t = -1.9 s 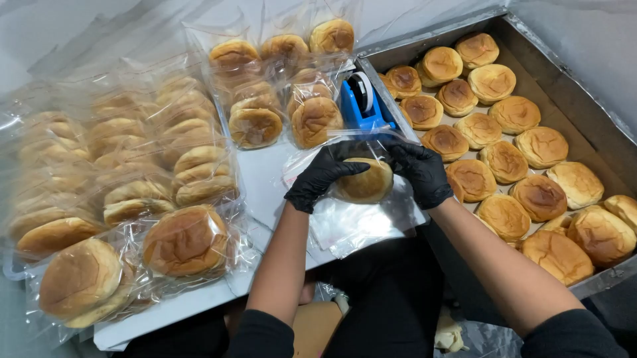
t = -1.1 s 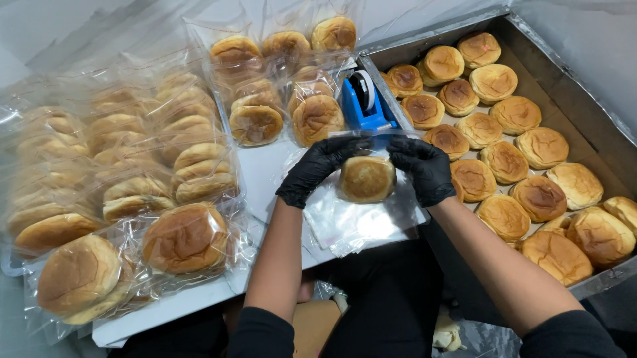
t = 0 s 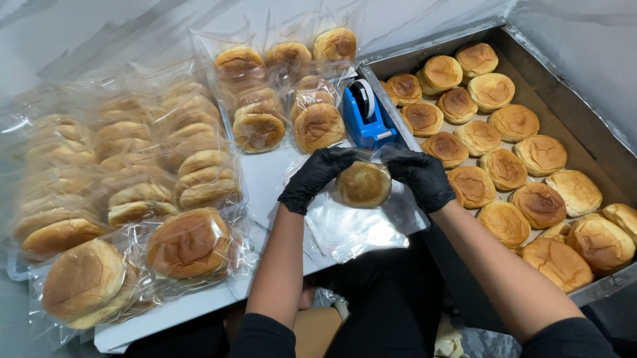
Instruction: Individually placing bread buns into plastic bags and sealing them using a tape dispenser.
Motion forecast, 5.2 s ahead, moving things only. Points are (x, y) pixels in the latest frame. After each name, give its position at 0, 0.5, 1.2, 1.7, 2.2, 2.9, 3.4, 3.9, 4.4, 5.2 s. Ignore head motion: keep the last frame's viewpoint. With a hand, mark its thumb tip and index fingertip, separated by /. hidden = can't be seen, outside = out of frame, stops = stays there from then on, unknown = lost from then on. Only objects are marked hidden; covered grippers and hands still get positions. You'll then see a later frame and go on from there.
golden bun in clear plastic bag: (362, 185) (367, 182) (365, 177) (353, 165) (356, 169) (353, 160) (368, 185) (367, 182) (376, 167) (390, 148)
left hand: (361, 158)/(365, 149) (365, 178)/(366, 154) (354, 155)/(353, 158) (341, 142)/(331, 149) (349, 146)/(334, 157) (350, 142)/(345, 157) (360, 168)/(359, 177) (351, 144)/(350, 134) (357, 141)/(350, 142) (370, 139)/(364, 134)
right hand: (384, 166)/(391, 152) (387, 174)/(394, 155) (404, 155)/(401, 161) (426, 155)/(413, 160) (404, 162)/(411, 127) (426, 141)/(419, 145) (368, 191)/(372, 154) (367, 189)/(371, 147) (381, 181)/(386, 138) (391, 149)/(410, 121)

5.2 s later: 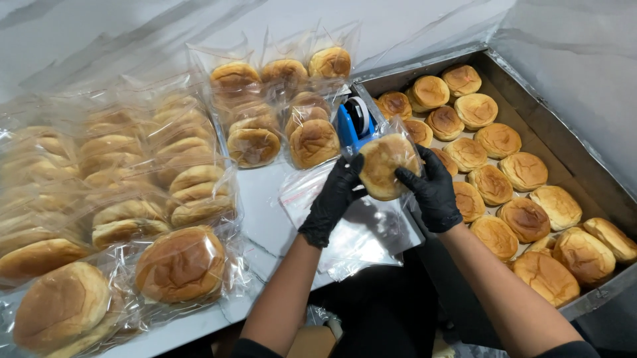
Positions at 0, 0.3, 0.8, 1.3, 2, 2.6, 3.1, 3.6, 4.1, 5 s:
golden bun in clear plastic bag: (388, 166) (385, 166) (375, 170) (373, 169) (401, 165) (390, 169) (395, 167) (386, 167) (391, 164) (385, 170)
left hand: (368, 157)/(362, 152) (386, 163)/(384, 157) (380, 160)/(376, 156) (379, 162)/(373, 158) (403, 213)/(394, 161) (350, 150)/(344, 147) (349, 160)/(350, 144) (342, 162)/(337, 153) (382, 177)/(371, 162) (374, 174)/(365, 158)
right hand: (391, 168)/(408, 141) (382, 178)/(403, 135) (360, 210)/(403, 145) (361, 213)/(387, 153) (385, 184)/(414, 144) (405, 162)/(403, 150) (414, 160)/(405, 146) (406, 164)/(400, 151) (408, 161)/(408, 143) (419, 152)/(421, 146)

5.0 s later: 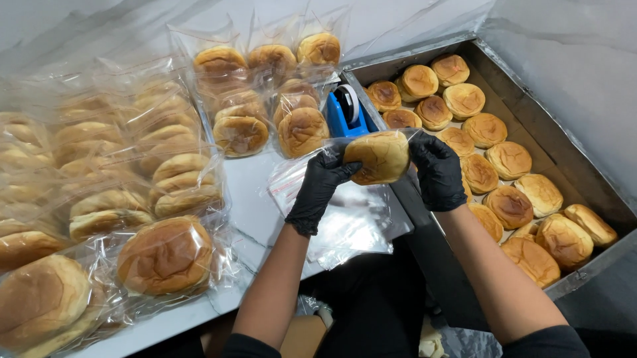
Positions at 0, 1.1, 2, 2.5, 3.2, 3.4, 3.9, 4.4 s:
golden bun in clear plastic bag: (376, 158) (378, 160) (376, 154) (359, 149) (367, 166) (345, 184) (267, 174) (264, 175)
left hand: (365, 162)/(356, 146) (338, 140)/(338, 140) (380, 155)/(377, 149) (353, 146)/(351, 139) (332, 228)/(292, 195) (288, 336)/(289, 302) (256, 326)/(259, 316) (256, 337)/(269, 327)
right hand: (409, 140)/(412, 134) (388, 150)/(396, 149) (395, 147)/(398, 152) (402, 143)/(409, 140) (375, 156)/(379, 150) (359, 173)/(361, 155) (272, 160)/(288, 146) (267, 162)/(285, 151)

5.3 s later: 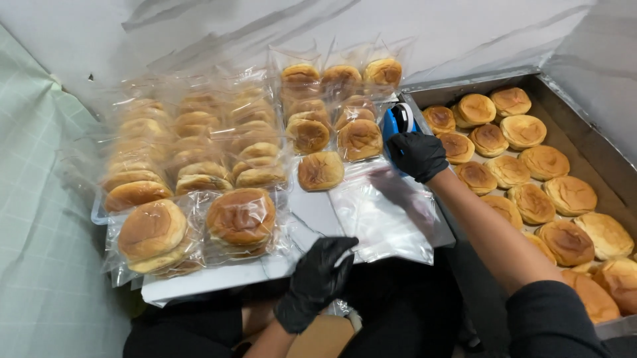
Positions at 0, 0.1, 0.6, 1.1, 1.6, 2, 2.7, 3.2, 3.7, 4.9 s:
browned bun in clear plastic bag: (359, 140) (359, 140) (359, 140) (360, 138) (363, 128) (372, 179) (367, 181) (368, 184) (367, 184) (356, 188)
left hand: (349, 254)/(355, 238) (361, 222)/(361, 201) (348, 185)/(350, 171) (354, 189)/(354, 173) (358, 184)/(350, 164) (362, 187)/(353, 166) (333, 165)/(338, 158) (330, 170)/(330, 167) (344, 175)/(335, 157) (331, 163)/(339, 161)
right hand: (391, 144)/(394, 143) (386, 143)/(391, 142) (378, 110)/(388, 93) (372, 116)/(370, 110) (379, 106)/(377, 103) (393, 132)/(399, 125) (366, 184)/(371, 164) (368, 187)/(374, 166) (366, 188)/(374, 166) (386, 159)/(382, 164)

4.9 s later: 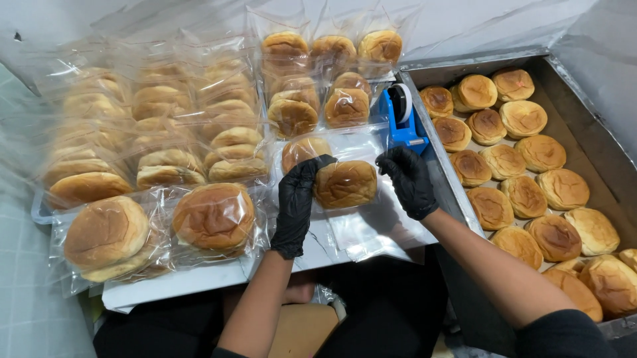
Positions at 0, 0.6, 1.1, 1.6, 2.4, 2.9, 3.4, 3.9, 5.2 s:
browned bun in clear plastic bag: (345, 184) (336, 178) (334, 176) (340, 171) (350, 180) (352, 191) (355, 172) (354, 163) (353, 209)
left hand: (318, 158)/(327, 155) (304, 152)/(311, 147) (301, 152)/(308, 147) (302, 151)/(309, 144) (315, 158)/(324, 150) (329, 163)/(339, 157) (329, 167)/(326, 159) (323, 168)/(328, 158) (319, 228)/(315, 218)
right hand: (381, 154)/(376, 158) (371, 172)/(370, 165) (373, 173)/(371, 167) (376, 161)/(372, 161) (387, 154)/(380, 161) (370, 164)/(365, 161) (388, 153)/(380, 148) (392, 154)/(385, 152) (390, 207)/(392, 217)

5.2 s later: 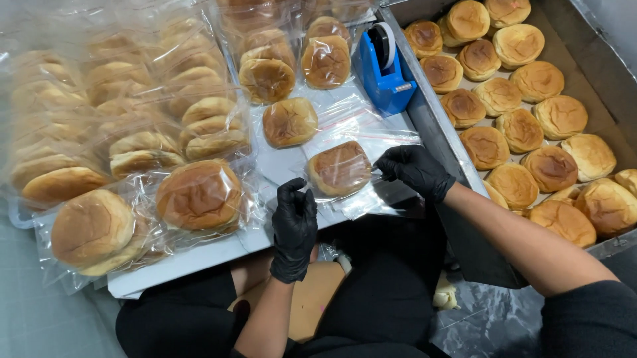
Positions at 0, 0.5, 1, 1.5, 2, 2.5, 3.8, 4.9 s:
browned bun in clear plastic bag: (339, 168) (340, 166) (340, 163) (339, 162) (336, 163) (350, 170) (359, 173) (355, 158)
left hand: (308, 192)/(302, 183) (360, 208)/(367, 189) (345, 186)/(355, 171) (339, 182)/(342, 165) (339, 183)/(339, 164) (328, 166)/(321, 159) (313, 167)/(314, 172) (341, 200)/(322, 142)
right hand: (378, 160)/(381, 170) (373, 158)/(378, 163) (375, 156)/(376, 146) (381, 148)/(383, 122) (356, 173)/(344, 154) (358, 181)/(354, 156) (364, 174)/(363, 149) (358, 162)/(361, 142)

